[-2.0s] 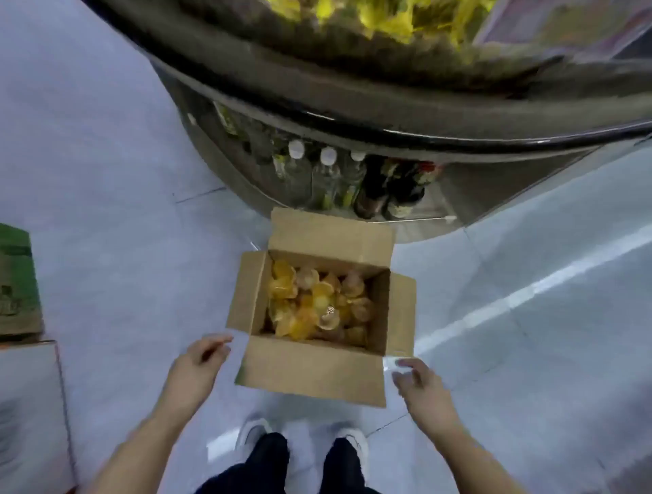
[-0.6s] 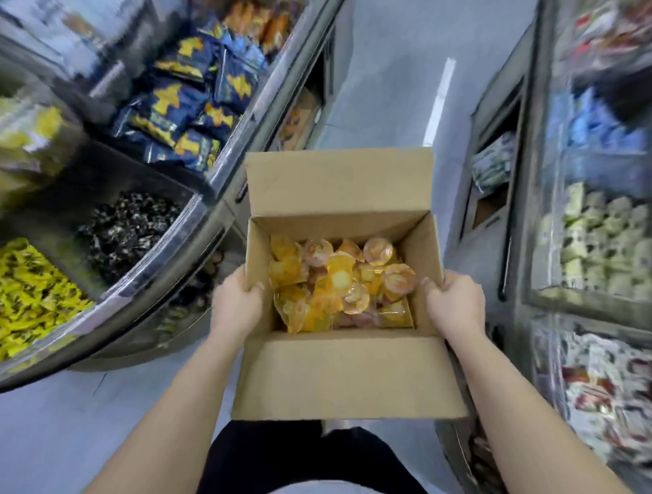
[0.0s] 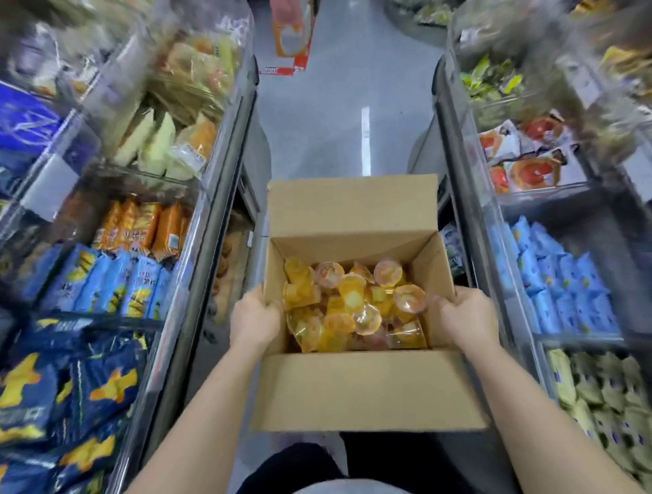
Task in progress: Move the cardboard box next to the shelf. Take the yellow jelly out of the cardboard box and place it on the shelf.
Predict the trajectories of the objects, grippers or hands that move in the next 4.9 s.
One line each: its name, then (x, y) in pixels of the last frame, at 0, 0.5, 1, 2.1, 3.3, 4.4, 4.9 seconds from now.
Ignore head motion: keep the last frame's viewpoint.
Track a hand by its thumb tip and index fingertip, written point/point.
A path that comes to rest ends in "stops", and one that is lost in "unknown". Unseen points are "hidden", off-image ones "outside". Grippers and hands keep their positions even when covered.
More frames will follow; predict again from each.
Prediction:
open cardboard box: (357, 304) (360, 101) (332, 12) outside (232, 3) (236, 52) (236, 52)
left hand: (270, 301)/(272, 288) (301, 112)/(303, 113) (287, 17)/(288, 20) outside (256, 10)/(254, 14) (247, 65)/(251, 70) (244, 78)/(254, 84)
right hand: (437, 296)/(443, 313) (415, 104)/(420, 108) (373, 14)/(375, 19) outside (211, 1)/(214, 2) (233, 67)/(235, 72) (234, 76)/(236, 80)

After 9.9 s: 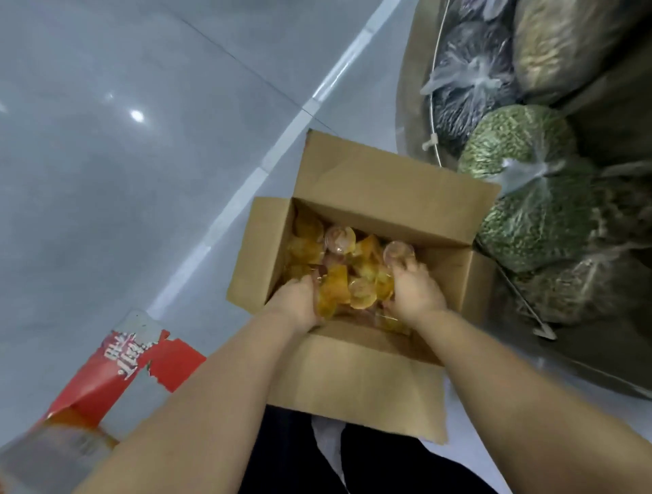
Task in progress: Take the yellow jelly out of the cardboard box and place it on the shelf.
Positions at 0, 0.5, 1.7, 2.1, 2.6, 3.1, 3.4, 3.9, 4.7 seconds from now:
left hand: (324, 313)/(313, 281) (340, 297)/(328, 267) unknown
right hand: (382, 298)/(388, 252) (378, 285)/(384, 264) unknown

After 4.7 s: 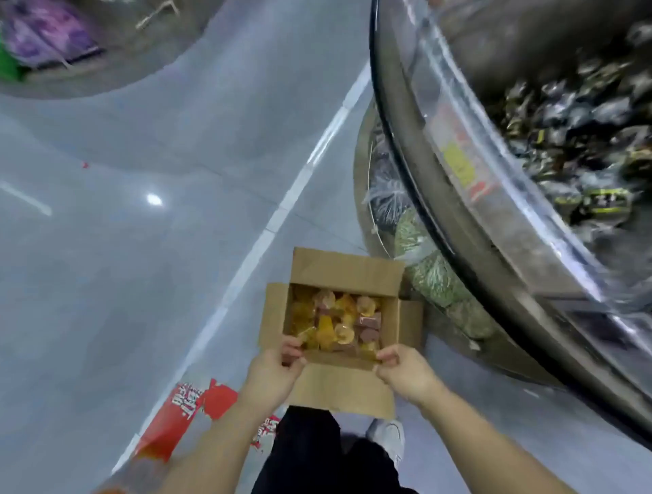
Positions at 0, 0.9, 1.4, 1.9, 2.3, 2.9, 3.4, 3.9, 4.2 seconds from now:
yellow jelly cup: (325, 332) (325, 327) (310, 325) hidden hidden hidden hidden hidden hidden
yellow jelly cup: hidden (343, 320) (359, 339) hidden hidden hidden hidden hidden hidden
left hand: (302, 361)/(305, 346) (328, 337)/(329, 314) (326, 340)/(317, 313) unknown
right hand: (369, 368)/(371, 358) (345, 333)/(333, 318) (346, 349)/(362, 331) unknown

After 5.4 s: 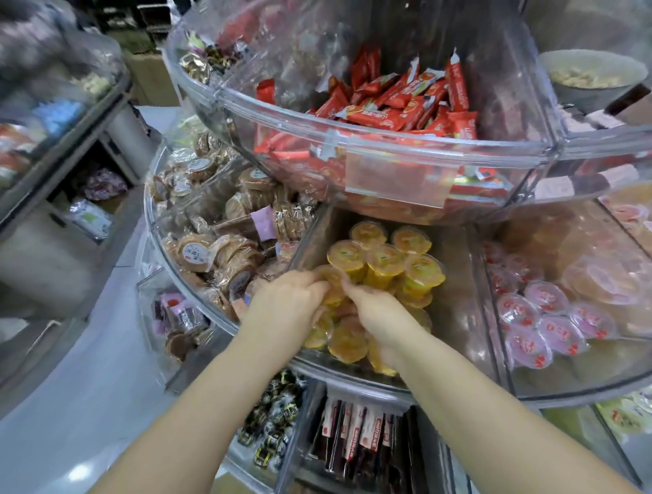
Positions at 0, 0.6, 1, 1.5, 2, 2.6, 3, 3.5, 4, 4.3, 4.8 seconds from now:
yellow jelly cup: outside outside outside outside outside outside outside (291, 363) (380, 296) (377, 292) (379, 291)
yellow jelly cup: outside outside outside outside outside outside outside (391, 382) (413, 306) (416, 303) (421, 304)
left hand: (330, 301)/(335, 282) (268, 310)/(275, 293) outside outside outside outside outside (319, 411)/(303, 332) (391, 330)/(388, 277) (374, 322)/(379, 273) (370, 310)/(373, 285)
right hand: (335, 278)/(336, 289) (342, 287)/(341, 293) outside outside outside/(275, 483) outside outside (350, 420)/(375, 360) (415, 321)/(422, 291) (407, 320)/(435, 284) (408, 335)/(454, 267)

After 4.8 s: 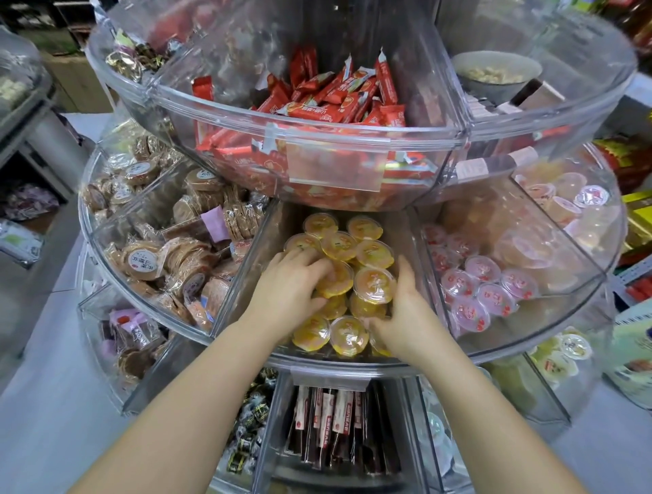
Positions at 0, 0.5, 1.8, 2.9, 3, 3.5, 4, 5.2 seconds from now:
yellow jelly cup: hidden hidden outside (162, 431) (186, 387) (262, 298) (276, 307) hidden
yellow jelly cup: hidden hidden outside (260, 433) (284, 394) (336, 311) (337, 309) (314, 315)
left hand: (327, 297)/(328, 273) (133, 436)/(120, 439) outside (200, 463)/(174, 391) (229, 415)/(183, 346) (281, 325)/(273, 268) (253, 324)/(269, 303) (309, 302)/(304, 263)
right hand: (363, 315)/(399, 248) (183, 426)/(172, 424) outside (233, 472)/(247, 400) (259, 427)/(270, 359) (323, 335)/(324, 291) (325, 327)/(321, 289) (321, 336)/(319, 273)

